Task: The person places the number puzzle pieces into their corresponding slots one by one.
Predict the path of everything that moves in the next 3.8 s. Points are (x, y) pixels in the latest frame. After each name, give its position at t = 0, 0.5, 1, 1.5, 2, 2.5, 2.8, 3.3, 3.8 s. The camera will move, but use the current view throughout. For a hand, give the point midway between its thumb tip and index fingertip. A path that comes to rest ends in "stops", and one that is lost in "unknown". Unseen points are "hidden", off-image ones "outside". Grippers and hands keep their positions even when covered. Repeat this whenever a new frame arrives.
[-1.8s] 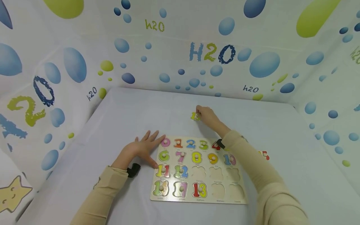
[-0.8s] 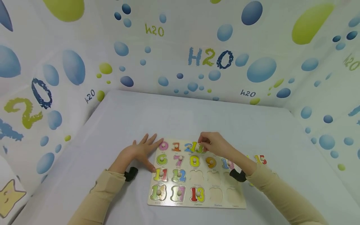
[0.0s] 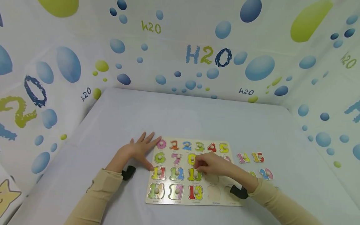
pink-yellow number 14 puzzle piece: (244, 158) (244, 158) (244, 158) (244, 158) (244, 156) (244, 154) (244, 153) (235, 148) (215, 167)
right hand: (191, 170) (190, 170) (194, 171) (239, 155) (240, 157) (243, 153) (243, 151) (235, 146) (215, 164)

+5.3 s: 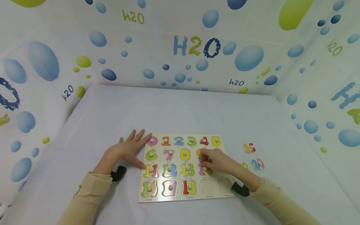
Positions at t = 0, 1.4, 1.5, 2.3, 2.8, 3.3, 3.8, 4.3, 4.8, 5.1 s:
yellow-green number 19 puzzle piece: (244, 166) (244, 167) (243, 166) (222, 163) (210, 183) stops
right hand: (196, 164) (238, 168) (237, 167) (219, 161) (207, 177) (203, 181) (202, 180) (239, 147) (246, 148) (248, 150)

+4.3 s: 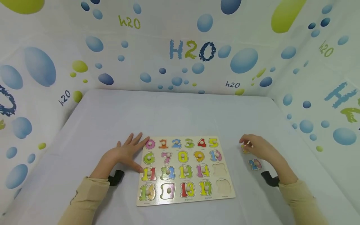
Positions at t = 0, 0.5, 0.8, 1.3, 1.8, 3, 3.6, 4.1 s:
orange-red number 15 puzzle piece: (247, 149) (248, 148) (249, 148) (248, 149) (237, 144) (220, 163) (219, 163) (219, 165)
right hand: (236, 148) (243, 149) (246, 151) (247, 148) (235, 142) (218, 159) (216, 160) (230, 153)

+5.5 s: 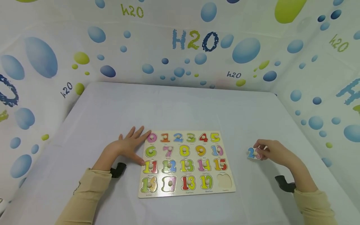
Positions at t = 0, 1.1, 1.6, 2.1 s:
blue-pink number 20 puzzle piece: (254, 154) (225, 181) (224, 181) (220, 178)
right hand: (251, 152) (222, 177) (220, 177) (217, 172)

